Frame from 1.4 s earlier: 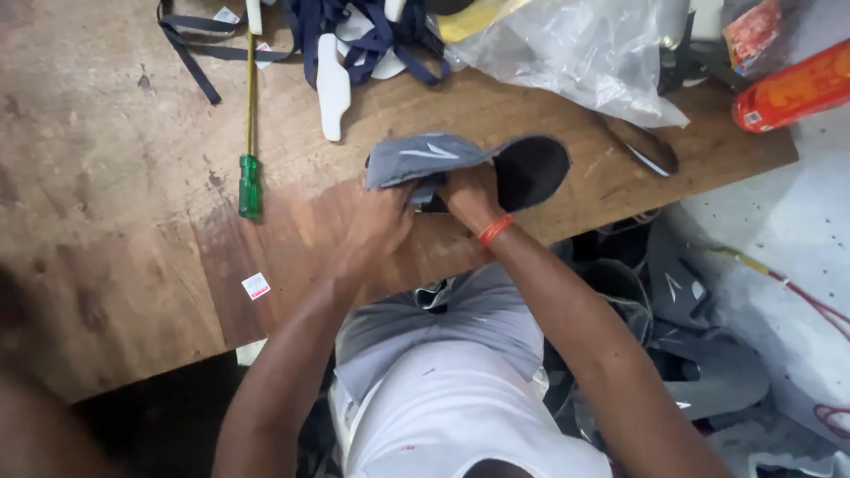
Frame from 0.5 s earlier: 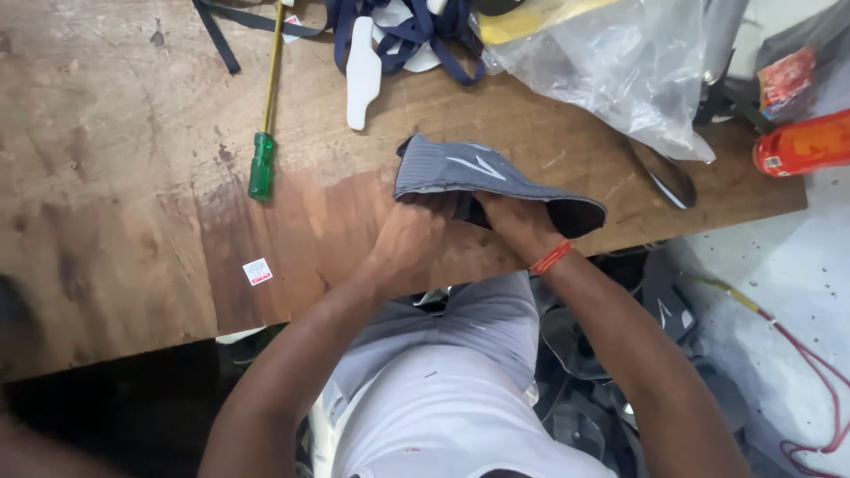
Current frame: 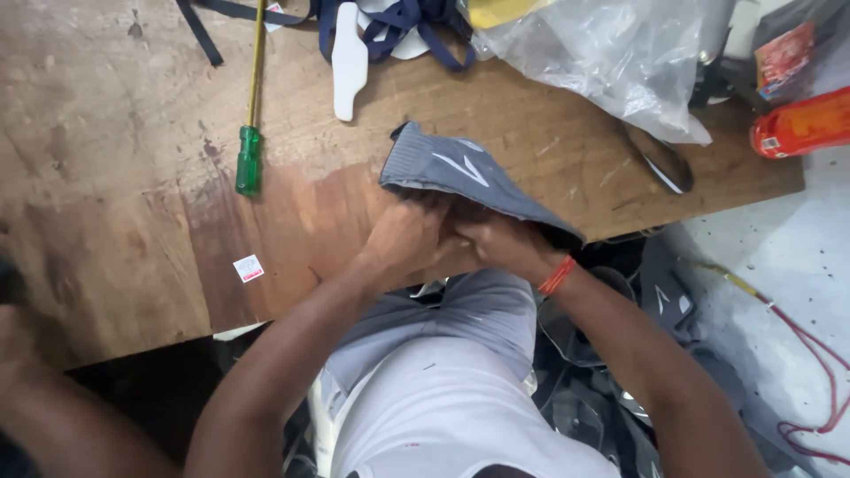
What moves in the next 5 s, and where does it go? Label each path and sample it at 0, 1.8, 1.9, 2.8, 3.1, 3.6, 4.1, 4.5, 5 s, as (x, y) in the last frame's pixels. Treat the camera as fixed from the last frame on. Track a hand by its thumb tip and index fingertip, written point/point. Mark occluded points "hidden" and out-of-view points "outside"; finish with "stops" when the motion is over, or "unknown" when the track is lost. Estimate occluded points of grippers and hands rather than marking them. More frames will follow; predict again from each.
grey shoe upper with white logo: hidden outside outside outside (487, 196) (489, 251) (487, 236) (459, 211) (402, 144)
left hand: (460, 239)/(449, 187) outside outside outside (475, 253)/(465, 231) (460, 177)/(469, 93) (410, 128)/(443, 74) (490, 138)/(507, 110) (444, 183)/(441, 162)
right hand: (462, 240)/(450, 228) (478, 213)/(480, 192) (482, 217)/(488, 191) unknown

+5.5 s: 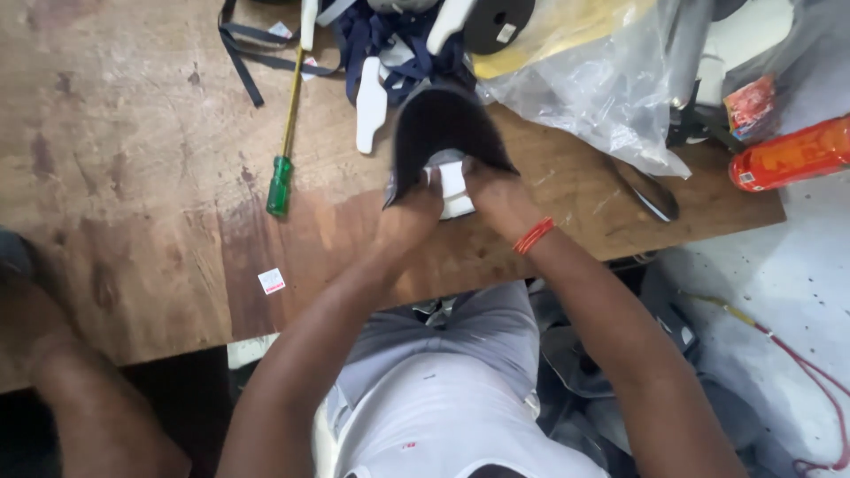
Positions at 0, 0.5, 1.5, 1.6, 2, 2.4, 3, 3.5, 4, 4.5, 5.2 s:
grey shoe upper with white logo: (445, 143) (460, 151) (483, 145) (480, 143) (481, 134) (486, 142) (474, 171) (467, 182) (476, 168) (446, 157) (455, 178)
left hand: (433, 191)/(437, 174) (440, 185)/(438, 183) (473, 229)/(467, 204) (476, 224)/(470, 190) (474, 219)/(470, 181) (474, 223)/(470, 188) (472, 193)/(480, 167) (473, 204)/(473, 171) (472, 219)/(472, 199) (422, 202)/(438, 178) (448, 200)/(447, 158)
right hand: (474, 182)/(469, 163) (466, 199)/(474, 179) (482, 173)/(479, 175) (488, 174)/(485, 172) (477, 165)/(475, 164) (469, 177)/(470, 171) (481, 184)/(475, 181) (477, 198)/(466, 177) (471, 200)/(464, 185) (475, 223)/(467, 206) (471, 220)/(459, 190)

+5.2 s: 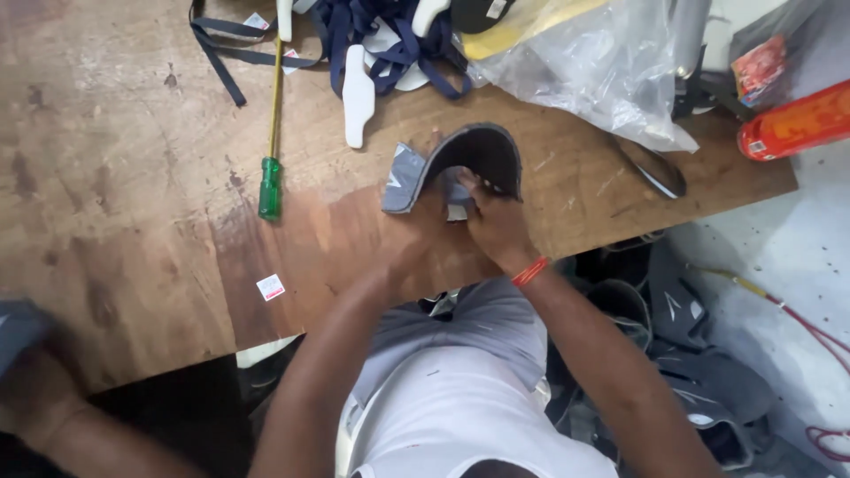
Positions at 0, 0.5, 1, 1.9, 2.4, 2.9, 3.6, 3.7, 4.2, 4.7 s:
grey shoe upper with white logo: (452, 162) (454, 166) (442, 169) (450, 173) (461, 155) (422, 145) (416, 169) (414, 174) (411, 179) (418, 193)
left hand: (445, 185)/(441, 141) (448, 173)/(453, 177) (436, 184)/(434, 169) (434, 224)/(447, 206) (425, 228)/(427, 226) (405, 188)/(419, 181) (431, 184)/(431, 149) (430, 181)/(434, 144) (434, 166)/(426, 147) (427, 199)/(430, 165)
right hand: (471, 203)/(456, 172) (467, 206)/(459, 173) (460, 207)/(446, 179) (473, 193)/(464, 167) (479, 180)/(473, 163) (433, 194)/(434, 171) (448, 192)/(445, 176) (448, 195)/(447, 181) (459, 202)/(449, 182) (441, 231)/(445, 198)

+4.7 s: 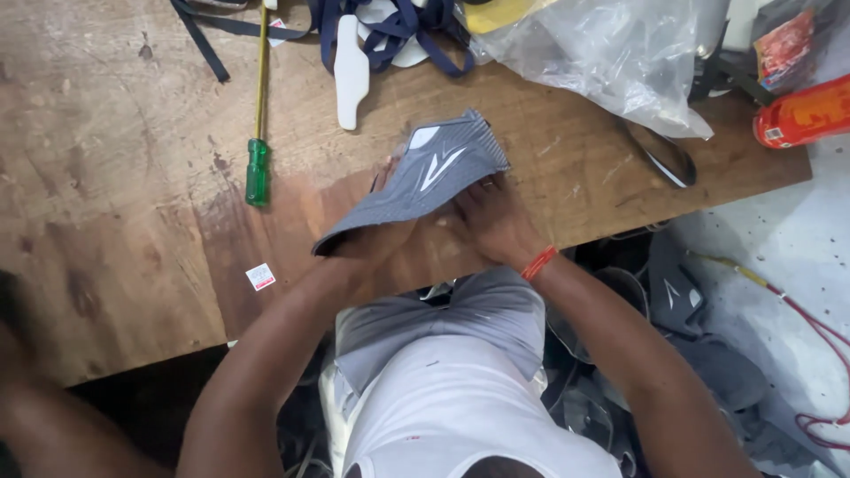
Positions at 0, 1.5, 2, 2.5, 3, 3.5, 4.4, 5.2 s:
grey shoe upper with white logo: (422, 179) (447, 160) (487, 145) (488, 162) (487, 152) (487, 154) (506, 172) (518, 166)
left hand: (432, 186)/(435, 150) (451, 185)/(438, 143) (437, 167)/(436, 144) (441, 178)/(437, 145) (439, 191)/(446, 164) (447, 186)/(450, 169) (465, 230)/(469, 191) (491, 255)/(487, 199)
right hand: (446, 220)/(451, 185) (446, 261)/(436, 251) (460, 172)/(457, 154) (455, 180)/(455, 140) (463, 157)/(459, 131) (463, 167)/(464, 139) (494, 178)/(487, 154) (497, 193)/(491, 168)

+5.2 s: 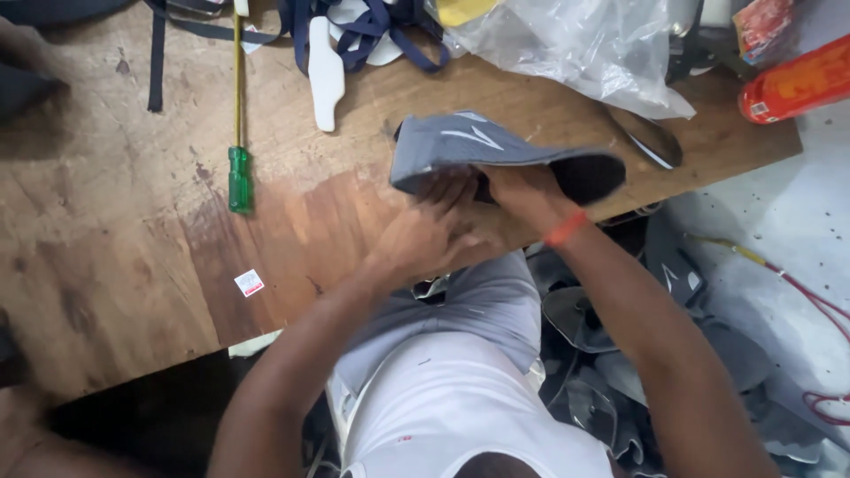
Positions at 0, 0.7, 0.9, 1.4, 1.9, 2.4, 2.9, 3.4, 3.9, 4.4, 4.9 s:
grey shoe upper with white logo: (498, 153) (484, 154) (516, 137) hidden hidden hidden hidden hidden hidden hidden hidden
grey shoe upper with white logo: (73, 7) (73, 7) (73, 7) (73, 7) outside (414, 79) (497, 240) (486, 270) (477, 229) (476, 217) (426, 129)
left hand: (476, 243)/(469, 188) (458, 212)/(475, 157) (456, 144)/(460, 105) outside outside (435, 146)/(433, 136) (466, 221)/(471, 189) (421, 130)/(440, 114) (422, 113)/(420, 47) (421, 148)/(391, 73) (386, 113)/(379, 93)
right hand: (479, 181)/(471, 156) (449, 206)/(439, 168) (433, 243)/(411, 225) (439, 204)/(428, 180) (438, 198)/(430, 173) (481, 178)/(525, 128) (505, 201)/(505, 164) (505, 208)/(495, 174) (516, 184)/(515, 147) (517, 167)/(507, 133) (490, 139)/(474, 127)

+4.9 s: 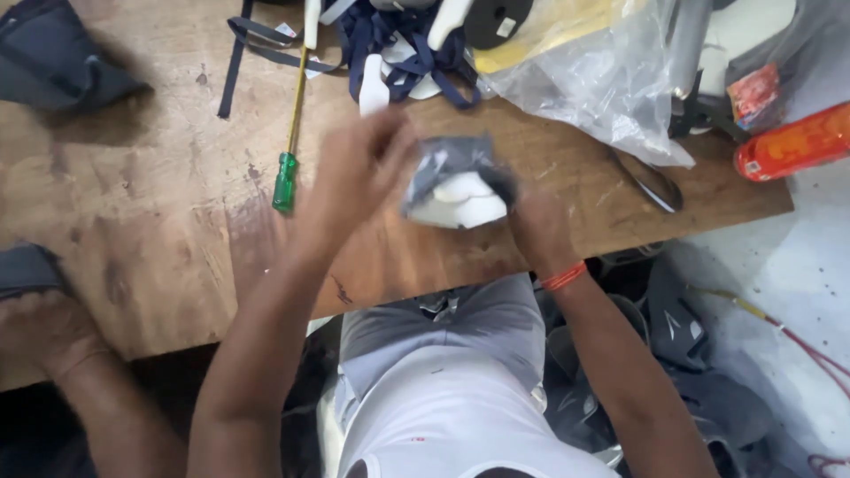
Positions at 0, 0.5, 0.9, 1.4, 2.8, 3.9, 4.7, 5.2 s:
grey shoe upper with white logo: (458, 179) (414, 176) (426, 180) (414, 168) (461, 165) (482, 175) (473, 177) (488, 183)
left hand: (423, 163)/(419, 146) (429, 193)/(431, 171) (439, 208)/(440, 191) (438, 215)/(441, 187) (473, 224)/(470, 197) (472, 210)/(474, 175) (466, 219)/(468, 198) (465, 235)/(461, 234)
right hand: (511, 192)/(497, 180) (477, 189)/(480, 184) (485, 194)/(482, 185) (419, 209)/(400, 188) (456, 202)/(458, 192) (469, 195)/(464, 183) (472, 212)/(466, 192) (471, 226)/(469, 202)

